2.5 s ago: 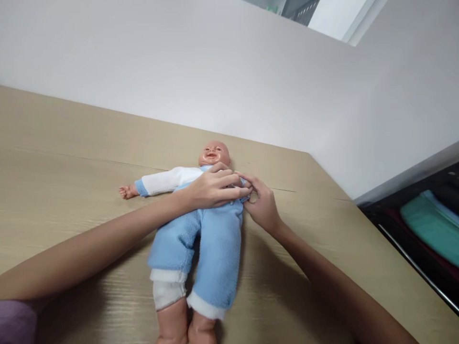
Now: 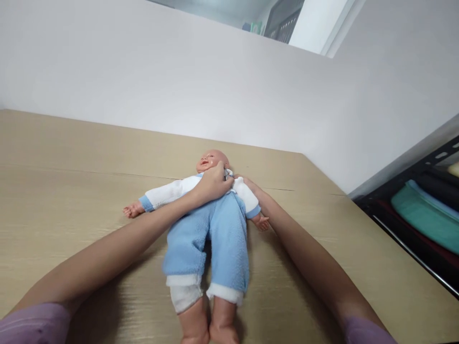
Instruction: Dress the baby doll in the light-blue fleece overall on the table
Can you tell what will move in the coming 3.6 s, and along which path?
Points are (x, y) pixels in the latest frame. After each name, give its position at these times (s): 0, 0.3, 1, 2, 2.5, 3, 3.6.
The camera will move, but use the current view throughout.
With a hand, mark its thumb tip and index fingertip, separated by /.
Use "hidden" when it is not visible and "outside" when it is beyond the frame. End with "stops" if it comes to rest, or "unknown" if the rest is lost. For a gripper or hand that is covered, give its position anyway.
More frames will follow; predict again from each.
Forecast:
baby doll in light-blue fleece overall: (210, 215) (210, 214) (213, 214) (212, 219) (212, 220) (219, 219) (219, 220)
left hand: (229, 177)/(227, 175) (226, 177)/(229, 170) (228, 184)/(224, 174) (164, 291)/(165, 302) (169, 315)/(177, 289) (195, 299)/(185, 278) (190, 276)/(185, 282)

